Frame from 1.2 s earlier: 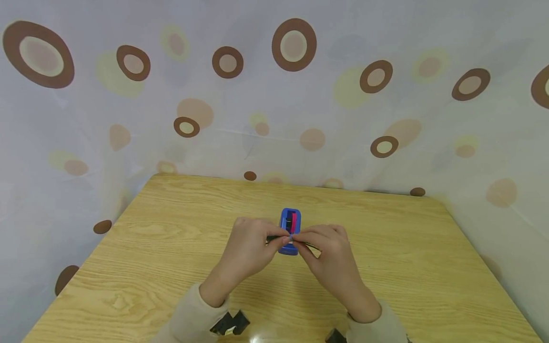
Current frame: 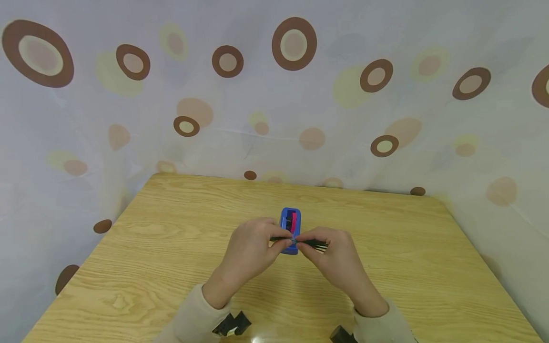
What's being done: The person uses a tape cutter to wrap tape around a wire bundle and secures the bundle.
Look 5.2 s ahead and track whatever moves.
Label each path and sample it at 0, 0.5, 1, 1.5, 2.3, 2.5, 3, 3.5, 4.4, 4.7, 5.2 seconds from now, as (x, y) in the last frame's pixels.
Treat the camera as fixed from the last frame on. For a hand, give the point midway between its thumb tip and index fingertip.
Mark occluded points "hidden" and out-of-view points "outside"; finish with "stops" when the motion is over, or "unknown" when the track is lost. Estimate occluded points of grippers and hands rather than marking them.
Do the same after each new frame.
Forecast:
green wire bundle: (293, 241) (293, 241) (292, 240) (293, 240) (294, 244) (292, 246) (291, 251) (290, 254) (291, 266) (290, 271) (288, 286)
left hand: (298, 239) (298, 238) (298, 237) (298, 238) (296, 241) (293, 243) (289, 248) (287, 251) (285, 265) (282, 270) (277, 284)
right hand: (301, 241) (301, 241) (301, 240) (301, 240) (303, 244) (304, 246) (304, 252) (306, 257) (308, 267) (308, 272) (304, 285)

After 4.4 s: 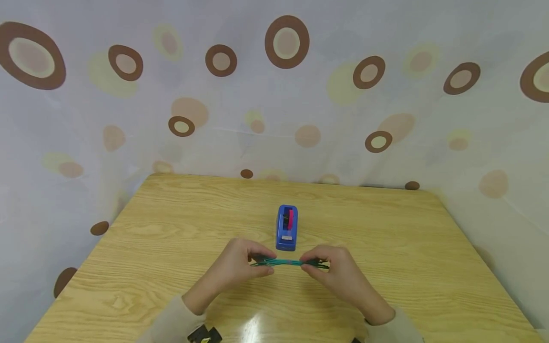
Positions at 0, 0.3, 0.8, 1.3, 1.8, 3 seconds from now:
green wire bundle: (288, 262) (288, 267) (285, 282) (283, 290) (282, 295) (281, 295)
left hand: (282, 261) (279, 266) (275, 280) (273, 287) stops
right hand: (305, 262) (305, 268) (301, 281) (300, 287) (300, 292) (298, 293)

